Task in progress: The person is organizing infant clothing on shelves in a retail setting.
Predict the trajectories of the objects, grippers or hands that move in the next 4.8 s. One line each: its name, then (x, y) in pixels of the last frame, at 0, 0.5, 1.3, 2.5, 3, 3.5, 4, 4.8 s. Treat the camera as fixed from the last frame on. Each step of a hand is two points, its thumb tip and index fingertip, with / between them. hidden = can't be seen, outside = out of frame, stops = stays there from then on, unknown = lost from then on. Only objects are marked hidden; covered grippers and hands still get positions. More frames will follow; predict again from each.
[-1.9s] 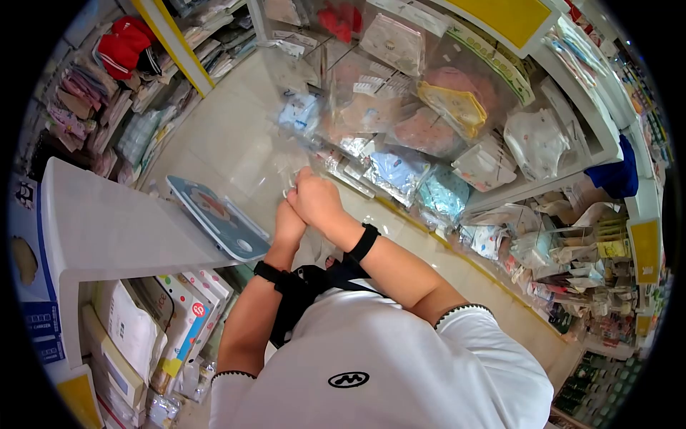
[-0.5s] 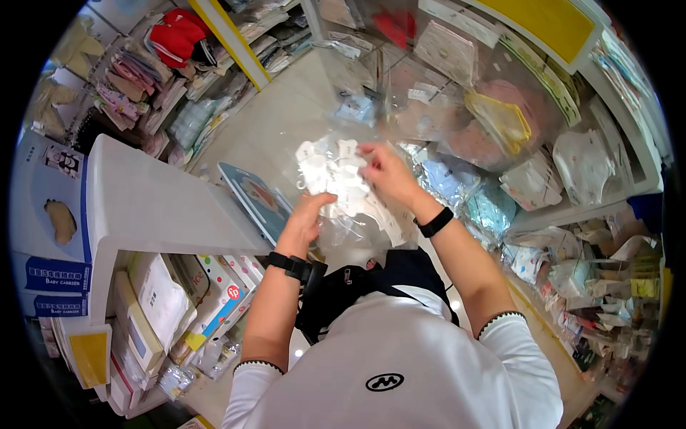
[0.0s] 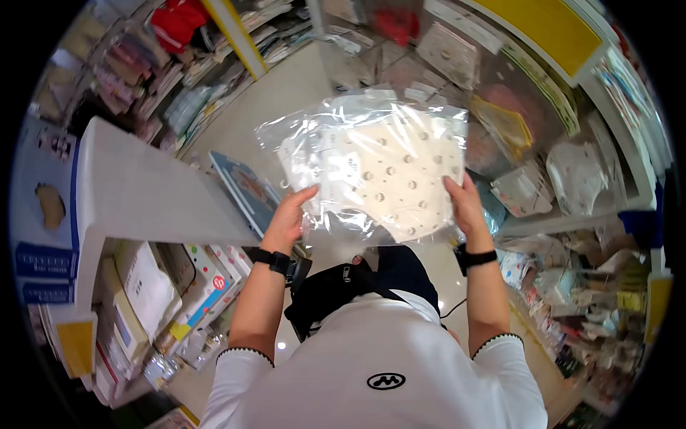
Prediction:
packaged cream patterned training pants: (391, 175) (411, 177) (461, 163) (431, 177) (388, 143) (406, 164) (409, 156) (456, 176)
packaged pale blue patterned training pants: (302, 161) (314, 170) (350, 180) (336, 149) (352, 156) (367, 164) (371, 174) (327, 132)
left hand: (312, 186)/(322, 182) (321, 188)/(324, 180) (333, 189)/(335, 181) (348, 170)/(345, 159) (370, 179)/(368, 172) (367, 190)/(364, 184) (366, 199)/(366, 188) (316, 149)/(310, 144)
right hand: (446, 178)/(444, 165) (471, 179)/(469, 162) (537, 162)/(538, 154) (508, 169)/(506, 165) (412, 177)/(402, 144) (383, 199)/(384, 183) (380, 207)/(383, 197) (471, 158)/(473, 158)

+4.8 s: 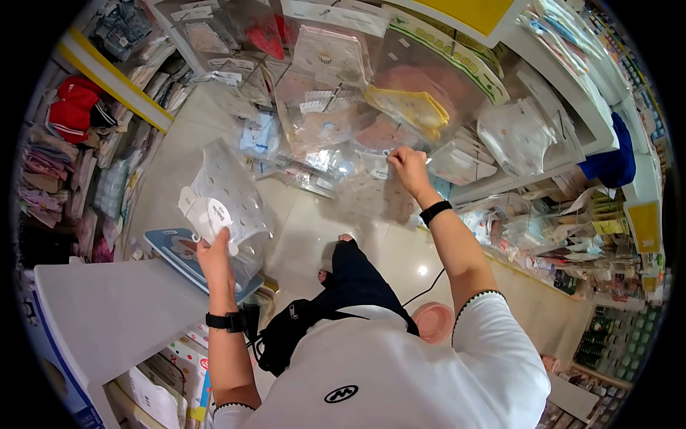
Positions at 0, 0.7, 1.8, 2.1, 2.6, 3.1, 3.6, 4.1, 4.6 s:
packaged cream patterned training pants: (377, 191) (377, 146) (383, 147) (383, 147) (383, 147) hidden hidden hidden hidden
packaged pale blue patterned training pants: (227, 204) (273, 183) (305, 246) (318, 242) (352, 223) (368, 152) (371, 154) (370, 136) (384, 140)
left hand: (223, 229)/(216, 223) (261, 201)/(256, 193) (292, 251)/(304, 237) (294, 256)/(300, 241) (290, 238)/(291, 214) (286, 232)/(286, 216) (291, 214)/(292, 199) (293, 197)/(291, 198) (313, 202)/(308, 202)
right hand: (390, 159)/(393, 159) (399, 136)/(403, 136) (307, 248)/(311, 243) (338, 247)/(341, 243) (376, 208)/(379, 206) (393, 140)/(397, 140) (396, 132)/(399, 135) (401, 127)/(400, 126) (424, 157)/(422, 143)

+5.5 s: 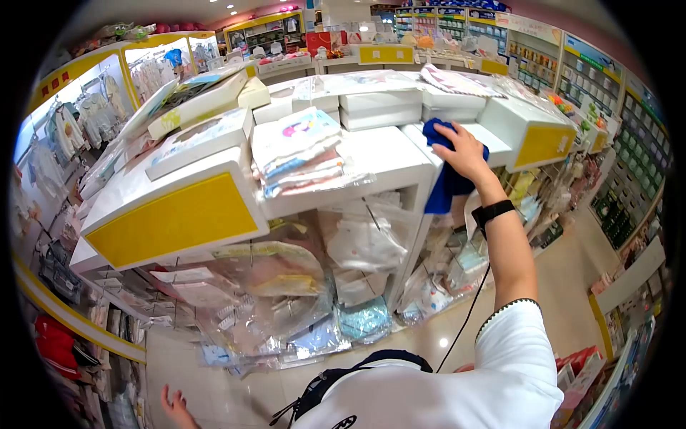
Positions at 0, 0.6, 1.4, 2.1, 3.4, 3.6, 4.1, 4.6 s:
dark blue cloth: (450, 161) (369, 125) (461, 130) (485, 148) (305, 397) (312, 420) (315, 415) (331, 421)
left hand: (173, 395)/(166, 387) (210, 370)/(208, 364) (233, 373)/(234, 369) (249, 357)/(250, 353) (275, 401)/(279, 397) (270, 416)/(275, 413) (274, 423)/(283, 421) (298, 415)/(314, 409)
right hand: (440, 145)/(439, 125) (373, 127)/(360, 118) (460, 104)/(456, 90) (489, 135)/(487, 130) (282, 380)/(281, 383) (310, 412)/(312, 413) (322, 409)/(324, 412) (312, 406)/(306, 422)

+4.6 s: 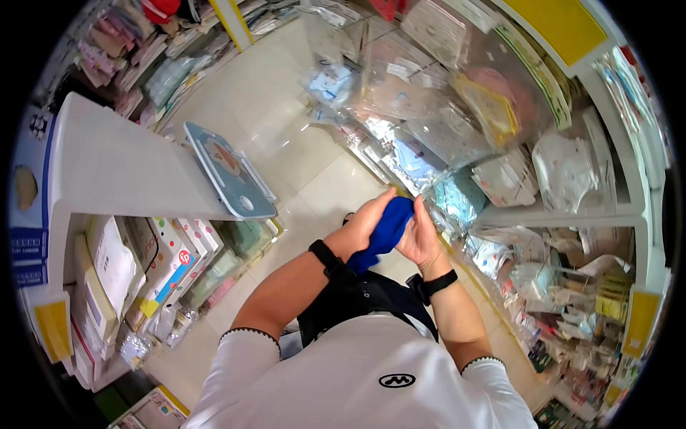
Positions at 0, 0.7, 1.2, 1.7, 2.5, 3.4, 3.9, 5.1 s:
dark blue cloth: (388, 227) (399, 217) (405, 205) (363, 198) (349, 184) (341, 165) (351, 201) (388, 204)
left hand: (393, 189)/(407, 202) (380, 204)/(397, 212) (384, 192)/(386, 186) (361, 178)/(372, 191) (341, 203)/(346, 207) (346, 166)/(363, 167) (365, 199)/(372, 190) (375, 218)/(385, 206)
right hand: (416, 197)/(389, 202) (391, 212)/(381, 223) (396, 195)/(386, 204) (357, 181)/(349, 184) (361, 180)/(356, 179) (339, 193)/(375, 180) (350, 202)/(368, 195) (393, 201)/(381, 199)

